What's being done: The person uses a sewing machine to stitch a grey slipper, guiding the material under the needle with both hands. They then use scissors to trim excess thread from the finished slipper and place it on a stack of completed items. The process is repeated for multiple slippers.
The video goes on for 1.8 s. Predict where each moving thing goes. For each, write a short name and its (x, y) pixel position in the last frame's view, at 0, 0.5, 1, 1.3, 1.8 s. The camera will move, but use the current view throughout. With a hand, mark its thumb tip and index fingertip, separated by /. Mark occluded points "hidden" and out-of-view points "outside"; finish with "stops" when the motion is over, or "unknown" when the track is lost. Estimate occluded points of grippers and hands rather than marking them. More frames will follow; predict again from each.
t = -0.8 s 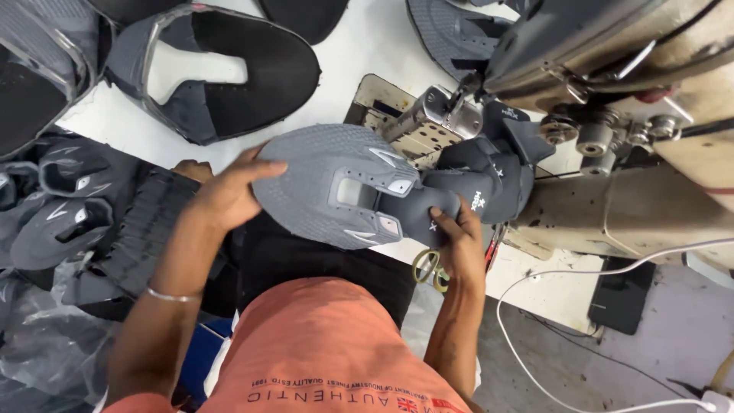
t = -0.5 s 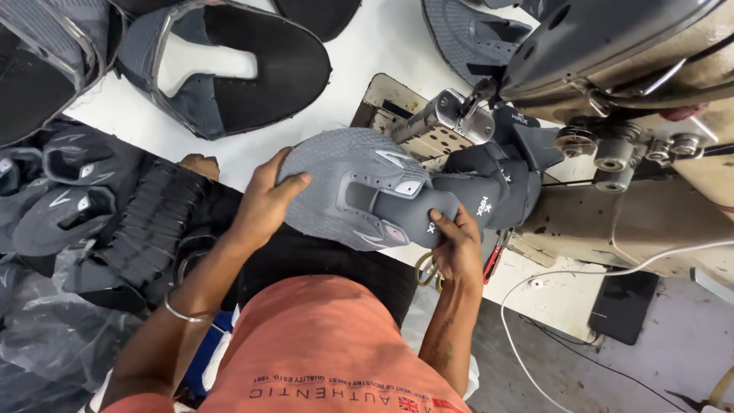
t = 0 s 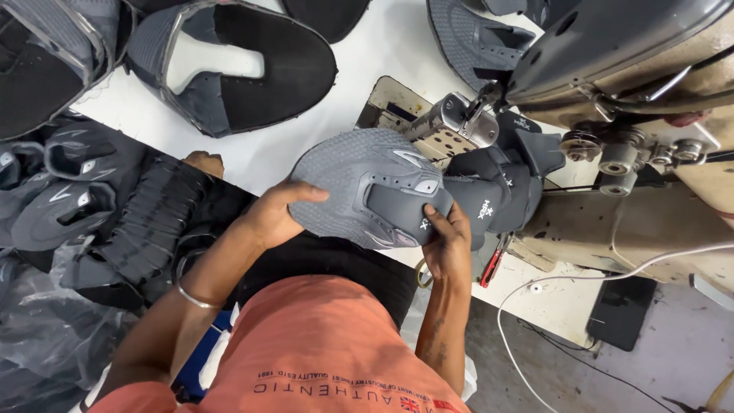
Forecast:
grey textured shoe upper: (360, 188) (360, 188) (359, 192) (381, 205) (451, 151)
dark grey shoe tongue with white logo: (406, 212) (399, 208) (400, 211) (426, 234) (498, 167)
left hand: (318, 191)/(347, 171) (318, 182)/(347, 168) (311, 186)/(332, 173) (321, 204)/(342, 182) (413, 125)/(420, 119)
right hand: (429, 208)/(427, 189) (419, 203)/(420, 176) (434, 207)/(430, 189) (417, 260)/(457, 211) (484, 186)/(517, 155)

